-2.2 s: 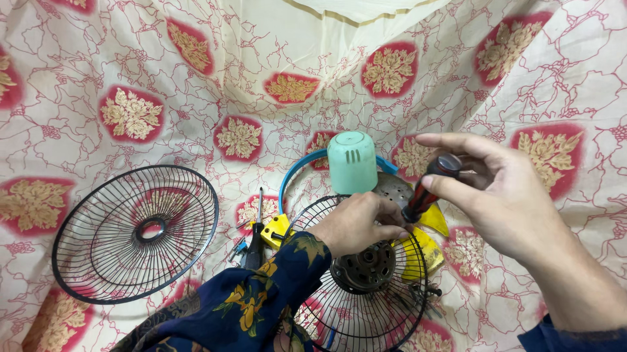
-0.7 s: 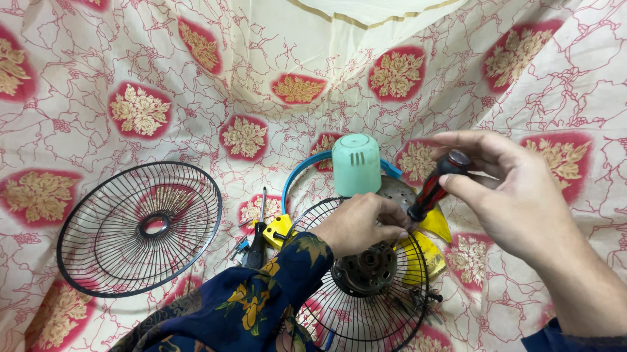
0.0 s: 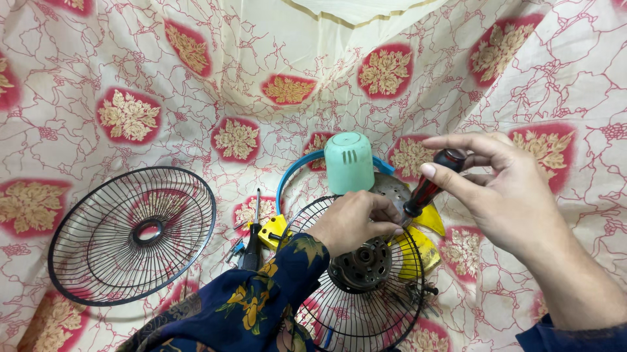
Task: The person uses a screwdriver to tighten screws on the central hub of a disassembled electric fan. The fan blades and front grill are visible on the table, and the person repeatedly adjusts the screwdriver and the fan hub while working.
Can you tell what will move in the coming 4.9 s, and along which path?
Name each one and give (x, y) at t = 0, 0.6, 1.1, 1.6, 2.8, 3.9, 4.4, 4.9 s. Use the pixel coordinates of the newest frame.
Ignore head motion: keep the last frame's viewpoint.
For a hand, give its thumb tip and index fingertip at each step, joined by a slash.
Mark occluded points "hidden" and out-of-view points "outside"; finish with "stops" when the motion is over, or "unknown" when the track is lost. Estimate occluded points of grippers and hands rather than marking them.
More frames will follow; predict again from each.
red and black screwdriver: (422, 195) (416, 197) (466, 171) (424, 237) (411, 233) (413, 249) (417, 247) (414, 254)
fan motor hub with black wire grille: (359, 265) (362, 263) (366, 257) (363, 260) (365, 259) (356, 277) (355, 285) (355, 287)
left hand: (397, 232)/(394, 224) (365, 296)/(377, 225) (370, 279)/(374, 220) (368, 290)/(374, 227) (367, 288)/(375, 226) (401, 280)/(376, 244) (397, 294)/(378, 249) (400, 298)/(382, 250)
right hand: (432, 174)/(431, 150) (418, 176)/(414, 151) (517, 140)/(524, 134) (444, 254)/(427, 241) (393, 235)/(397, 235) (385, 249)/(394, 250) (387, 255)/(396, 256) (386, 257)/(386, 263)

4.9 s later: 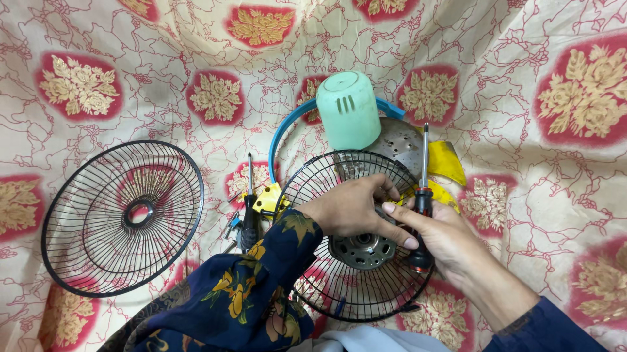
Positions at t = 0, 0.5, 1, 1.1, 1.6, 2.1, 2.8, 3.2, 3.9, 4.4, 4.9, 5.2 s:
red and black screwdriver: (423, 201) (420, 199) (416, 198) (416, 197) (418, 199) (415, 199) (417, 199) (412, 197) (409, 196) (408, 192) (406, 189) (400, 188)
fan motor hub with black wire grille: (361, 240) (358, 239) (359, 236) (359, 234) (360, 233) (361, 232) (358, 231) (358, 230) (357, 229) (356, 225) (353, 220) (352, 219)
left hand: (406, 249)/(389, 200) (403, 249)/(384, 205) (402, 242)/(383, 201) (402, 239)/(383, 202) (402, 237)/(384, 200) (402, 236)/(386, 203) (399, 234)/(385, 203) (396, 236)/(384, 200) (397, 234)/(385, 201) (396, 229)/(385, 199) (389, 224)/(378, 199) (388, 225)/(378, 196)
right hand: (392, 207)/(393, 213) (390, 208)/(397, 212) (389, 200)/(394, 209) (388, 199)/(396, 207) (391, 199)/(391, 209) (388, 198)/(391, 205) (392, 202)/(391, 206) (389, 193)/(382, 201) (384, 192)/(382, 201) (384, 191)/(382, 197) (382, 195)/(384, 201) (374, 187)/(378, 197)

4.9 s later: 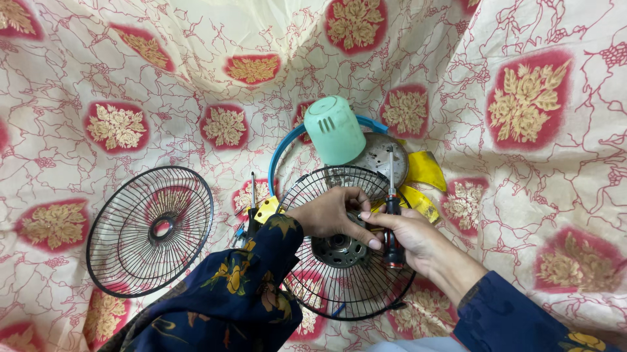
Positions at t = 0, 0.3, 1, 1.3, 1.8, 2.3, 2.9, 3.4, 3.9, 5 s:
red and black screwdriver: (392, 208) (386, 208) (391, 208) (387, 211) (391, 212) (387, 217) (387, 210) (389, 208) (387, 201) (391, 182)
right hand: (368, 215)/(371, 221) (360, 208)/(366, 217) (369, 209)/(369, 216) (362, 208)/(365, 216) (364, 211)/(369, 217) (362, 214)/(365, 219) (361, 209)/(362, 217) (364, 212)/(367, 219) (358, 210)/(367, 212) (383, 216)/(393, 203)

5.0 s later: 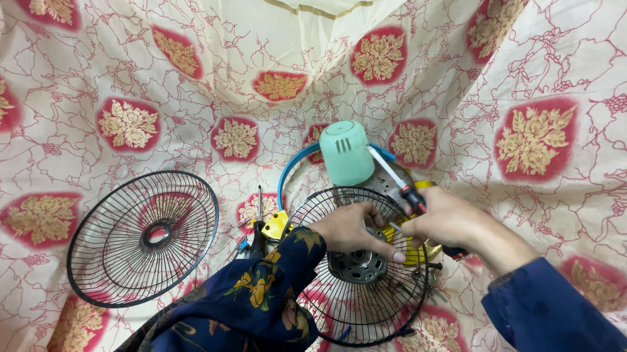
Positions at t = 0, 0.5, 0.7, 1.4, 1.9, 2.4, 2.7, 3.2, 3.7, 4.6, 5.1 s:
red and black screwdriver: (412, 198) (470, 205) (475, 208) (422, 223) (368, 214) (355, 222) (395, 221) (422, 246) (465, 273) (434, 260) (433, 238)
fan motor hub with black wire grille: (357, 261) (352, 256) (339, 244) (328, 235) (302, 237) (304, 240) (307, 239) (325, 239) (327, 232) (348, 236) (332, 217)
left hand: (394, 261)/(375, 228) (383, 266)/(366, 224) (365, 252)/(350, 211) (353, 239)/(332, 199) (318, 242)/(303, 203) (322, 246)/(305, 205) (326, 248)/(309, 205) (348, 238)/(331, 206) (348, 224)/(332, 204) (354, 264)/(348, 200) (353, 237)/(317, 187)
right hand: (404, 231)/(412, 219) (443, 228)/(451, 217) (448, 223)/(455, 216) (409, 257)/(420, 247) (358, 231)/(369, 222) (353, 240)/(358, 228) (383, 238)/(388, 226) (421, 270)/(431, 269) (447, 277)/(455, 282) (425, 269)/(421, 262) (428, 247)/(424, 235)

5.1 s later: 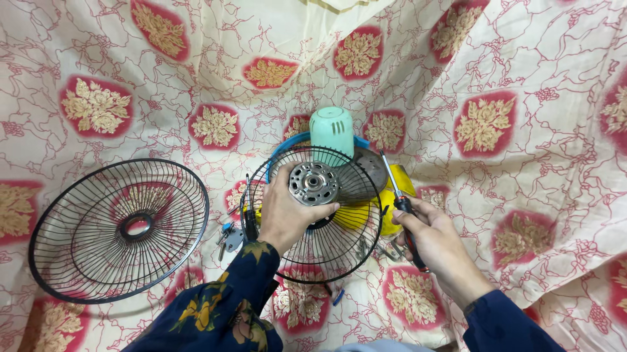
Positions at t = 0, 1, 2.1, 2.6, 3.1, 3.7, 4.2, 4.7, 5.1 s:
red and black screwdriver: (404, 208) (370, 174) (353, 160) (339, 157) (342, 148) (341, 156) (334, 169) stops
fan motor hub with black wire grille: (313, 194) (310, 189) (308, 186) (308, 186) (309, 182) (309, 188) stops
left hand: (334, 211)/(298, 166) (321, 218)/(288, 164) (318, 214)/(288, 160) stops
right hand: (400, 215)/(395, 206) (375, 164)/(390, 149) (341, 158)/(356, 141) (330, 154)/(339, 138) (328, 155)/(330, 138) (330, 164)/(333, 150) (328, 117)/(334, 154) (311, 125)/(316, 144) (326, 181)/(327, 169)

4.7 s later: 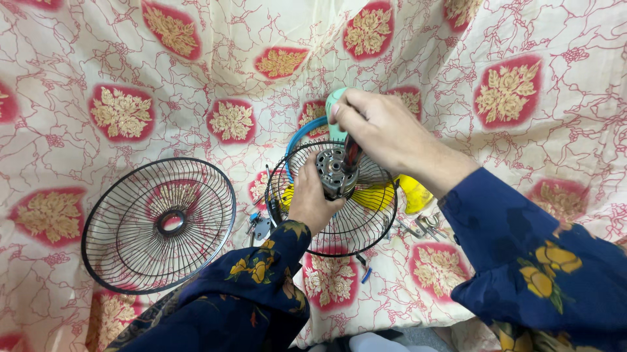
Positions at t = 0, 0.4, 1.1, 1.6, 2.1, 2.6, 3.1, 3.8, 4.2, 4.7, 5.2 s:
red and black screwdriver: (351, 156) (353, 152) (346, 159) (349, 156) (357, 147) (354, 146) (347, 144) (351, 125) (352, 138) (350, 141) (347, 138)
left hand: (342, 202)/(312, 151) (343, 205)/(314, 152) (343, 205)/(315, 154) (345, 207)/(311, 155) (345, 206)/(312, 152) (338, 209)/(313, 150) (338, 205)/(306, 157) (339, 202)/(303, 157) (343, 205)/(304, 158) (332, 206)/(329, 204) (335, 200)/(343, 203)
right hand: (331, 110)/(338, 129) (351, 166)/(351, 154) (343, 175)/(331, 153) (351, 166)/(332, 145) (360, 156)/(334, 141) (356, 165)/(333, 145) (353, 160)/(329, 136) (334, 147)/(349, 113) (345, 163)/(325, 121) (354, 155)/(323, 137) (349, 149)/(326, 129)

